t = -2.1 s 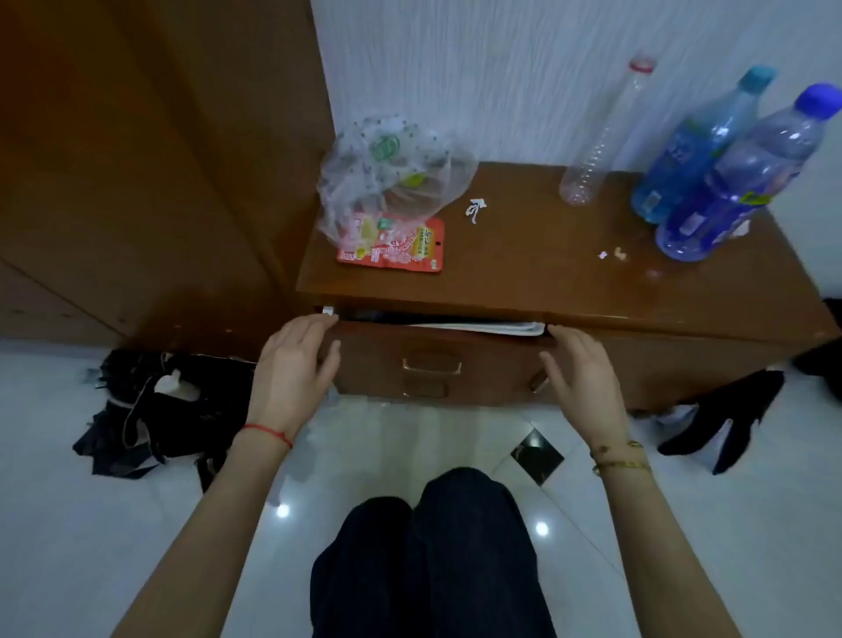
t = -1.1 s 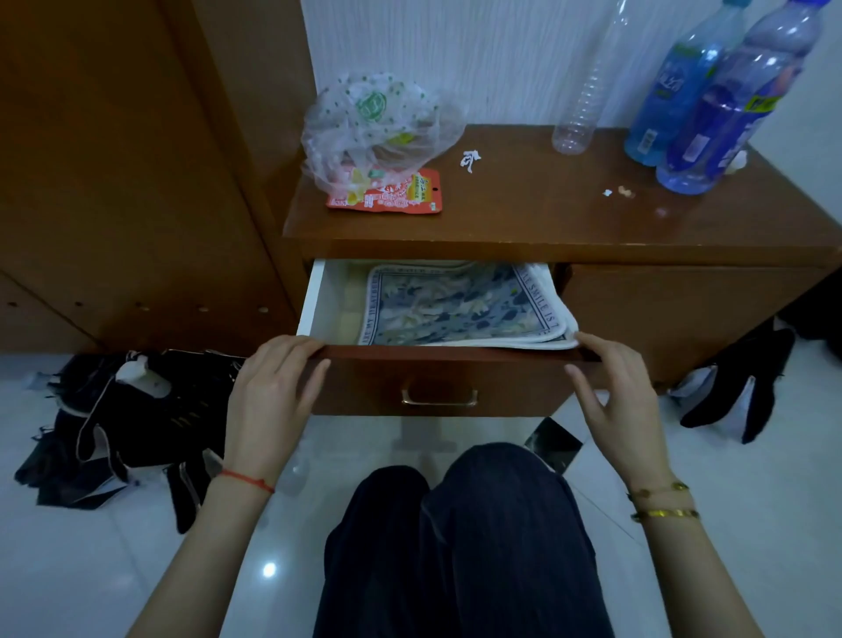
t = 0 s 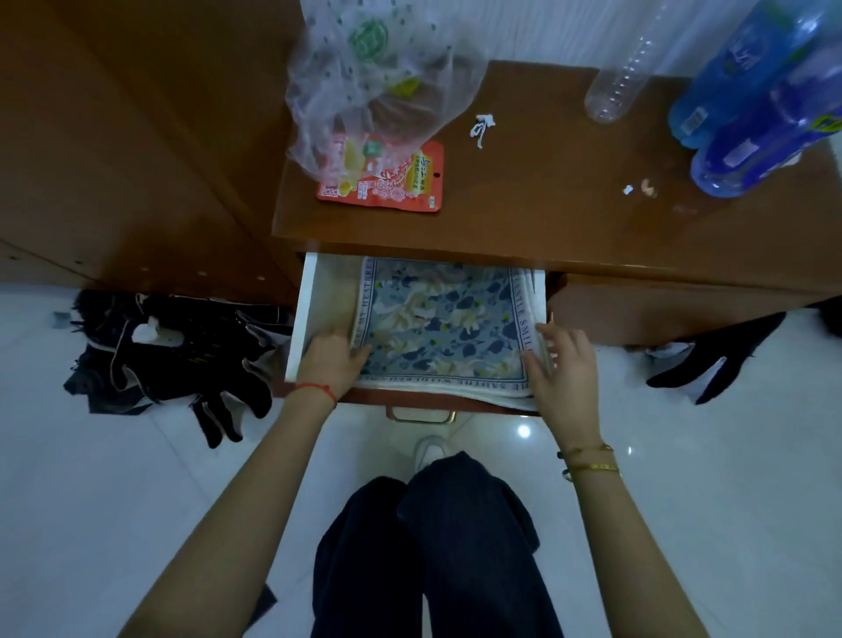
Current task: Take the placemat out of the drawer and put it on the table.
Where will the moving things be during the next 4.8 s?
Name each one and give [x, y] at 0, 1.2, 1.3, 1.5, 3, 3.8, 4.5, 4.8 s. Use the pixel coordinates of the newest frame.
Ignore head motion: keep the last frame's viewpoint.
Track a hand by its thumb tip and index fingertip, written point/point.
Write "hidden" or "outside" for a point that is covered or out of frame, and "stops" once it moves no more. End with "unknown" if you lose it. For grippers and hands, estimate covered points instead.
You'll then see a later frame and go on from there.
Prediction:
blue floral placemat: [443, 322] [447, 371] [447, 372] [445, 365] hidden hidden hidden hidden
left hand: [367, 345]/[348, 339] [323, 442]/[319, 395] [285, 484]/[285, 413] outside/[22, 551] unknown
right hand: [527, 353]/[539, 328] [636, 452]/[632, 416] [688, 492]/[689, 447] outside unknown

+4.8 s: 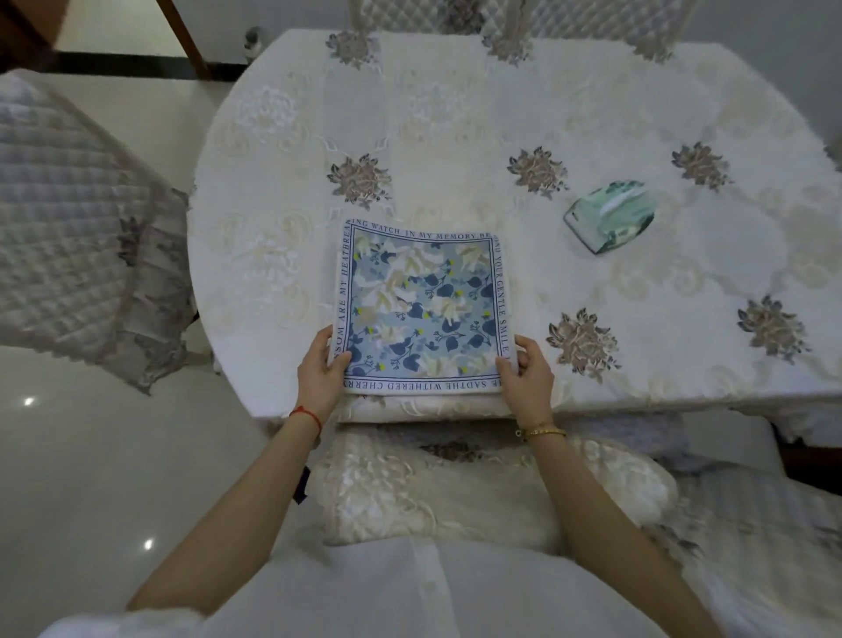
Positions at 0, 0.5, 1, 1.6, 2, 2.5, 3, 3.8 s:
left hand: [346, 352]/[340, 329] [351, 363]/[341, 336] [342, 330]/[328, 305] [395, 263]/[389, 236] [360, 264]/[339, 237] [377, 308]/[365, 273] [384, 361]/[376, 324] [387, 379]/[379, 338]
right hand: [501, 359]/[507, 342] [501, 363]/[509, 350] [501, 330]/[509, 312] [418, 263]/[422, 234] [481, 269]/[500, 243] [454, 307]/[466, 274] [441, 357]/[451, 319] [440, 371]/[446, 331]

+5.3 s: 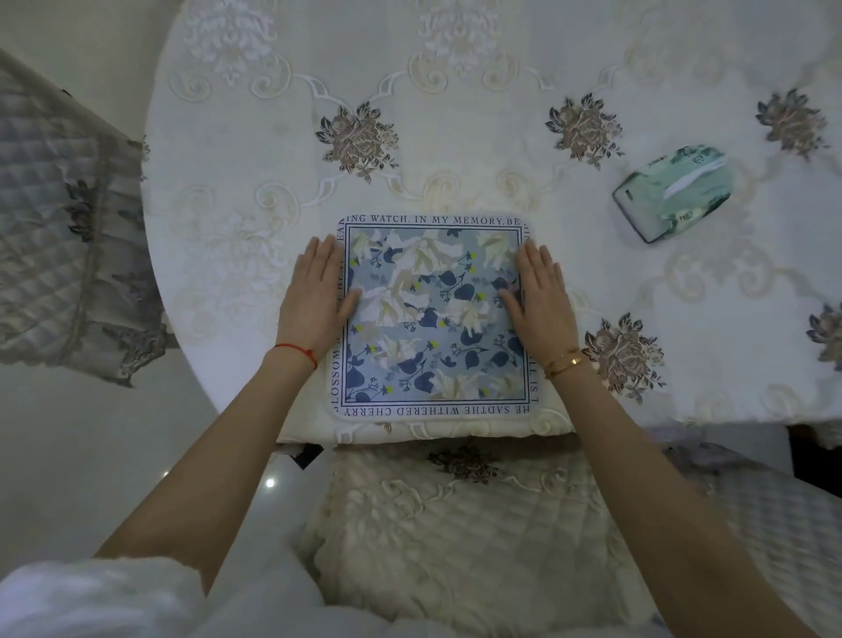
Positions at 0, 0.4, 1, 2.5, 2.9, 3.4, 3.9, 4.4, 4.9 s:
blue floral placemat: [433, 314] [433, 320] [433, 332] [417, 389] [417, 389] hidden hidden hidden hidden
left hand: [357, 284]/[336, 242] [381, 349]/[367, 304] [383, 410]/[368, 358] outside outside outside outside outside outside
right hand: [502, 287]/[525, 247] [477, 349]/[492, 303] [467, 407]/[485, 355] outside outside outside outside outside outside

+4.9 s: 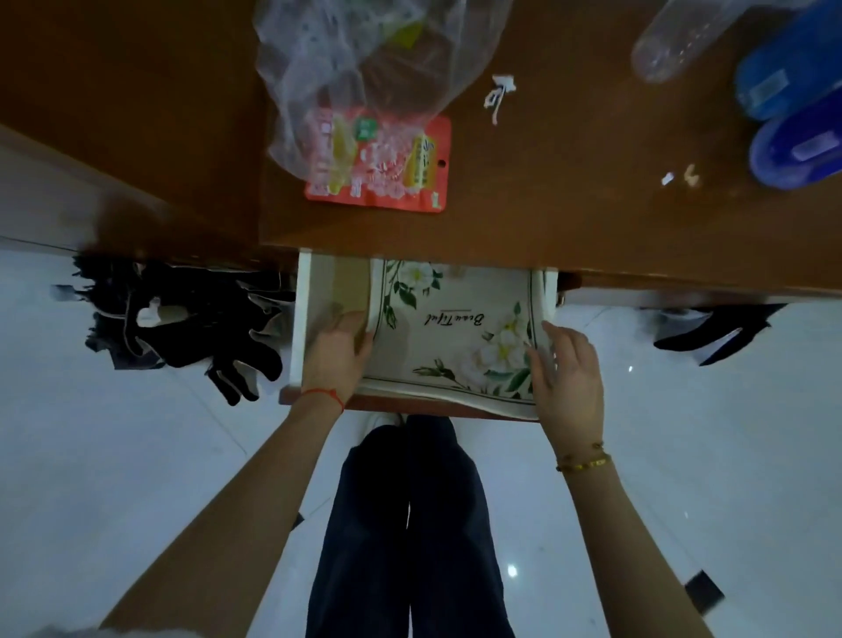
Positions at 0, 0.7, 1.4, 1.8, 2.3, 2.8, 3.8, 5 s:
white floral 'Beautiful' placemat: [454, 326] [454, 335] [485, 459] outside hidden hidden hidden hidden
left hand: [368, 334]/[363, 319] [373, 364]/[371, 351] [317, 521]/[324, 468] unknown
right hand: [534, 349]/[547, 325] [535, 375]/[546, 351] [641, 558]/[652, 515] outside unknown

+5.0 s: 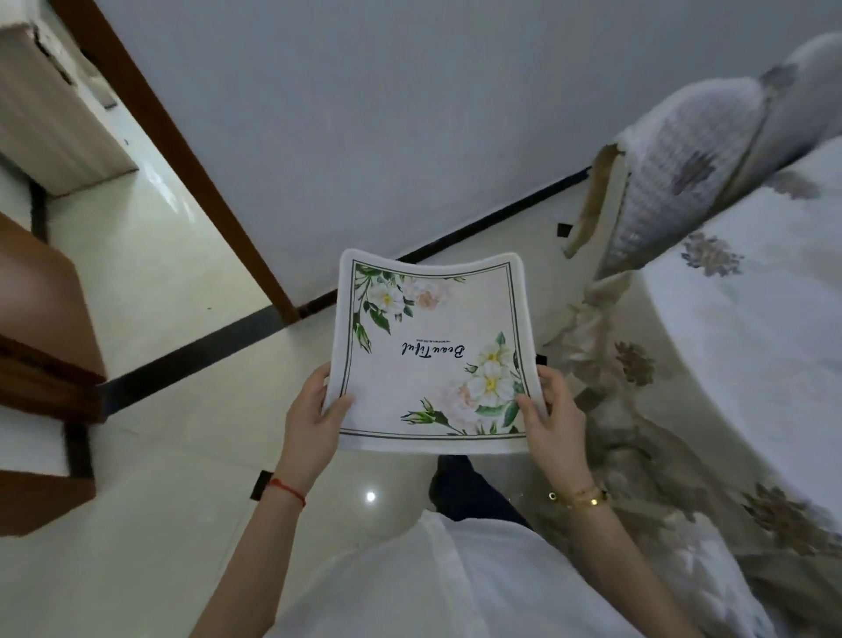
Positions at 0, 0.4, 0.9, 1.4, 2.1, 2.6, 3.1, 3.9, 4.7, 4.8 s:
white floral 'Beautiful' placemat: [432, 353] [500, 173] [595, 75] [722, 43] [822, 158] [821, 231] [804, 247] [806, 241] [788, 265] [789, 265]
left hand: [350, 396]/[348, 364] [433, 194]/[437, 169] [531, 82]/[537, 70] [671, 31]/[693, 15] [808, 124]/[836, 128] [820, 195]/[841, 205] [796, 209]/[822, 218] [818, 206]/outside outside outside
right hand: [523, 397]/[530, 372] [566, 219]/[577, 200] [634, 122]/[650, 106] [709, 100]/[732, 88] [760, 192]/[783, 198] [753, 246]/[768, 257] [734, 256]/[744, 268] [744, 256]/[753, 271] [833, 286]/outside [822, 293]/outside

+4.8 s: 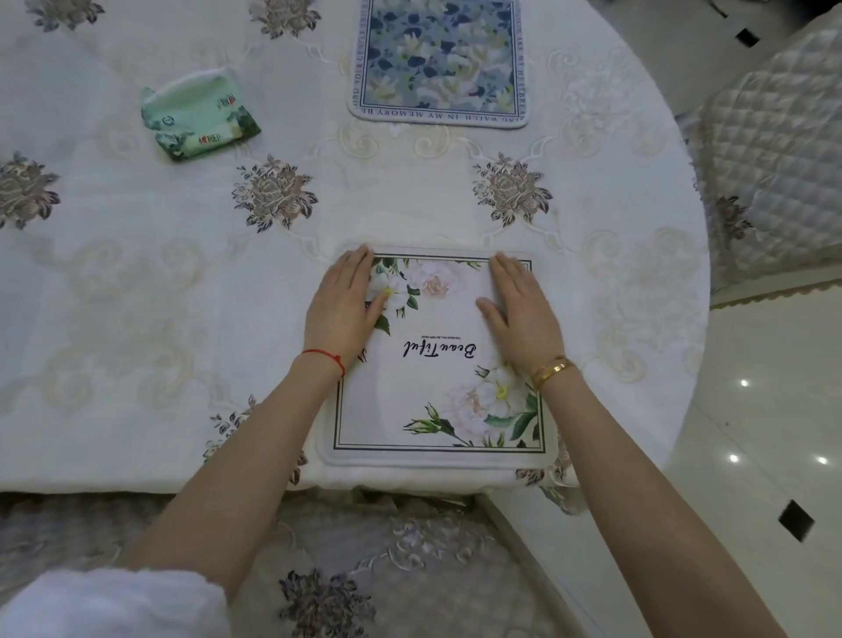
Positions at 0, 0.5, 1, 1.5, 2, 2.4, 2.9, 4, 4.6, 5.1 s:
white floral 'Beautiful' placemat: [438, 351] [441, 351] [441, 359] [443, 365] [444, 366] [442, 360] [438, 348] [444, 367] [445, 389] [445, 389]
left hand: [382, 290]/[366, 252] [394, 337]/[386, 295] [378, 400]/[370, 352] [352, 444]/[337, 393] [385, 449]/[368, 396] [381, 381]/[371, 334] [406, 292]/[399, 254] [355, 464]/[337, 414] [375, 612]/[369, 562] outside
right hand: [482, 296]/[495, 258] [459, 345]/[473, 301] [483, 404]/[497, 359] [526, 446]/[540, 401] [498, 450]/[514, 399] [488, 376]/[499, 330] [429, 298]/[439, 256] [523, 459]/[536, 410] [628, 618]/[626, 579] outside

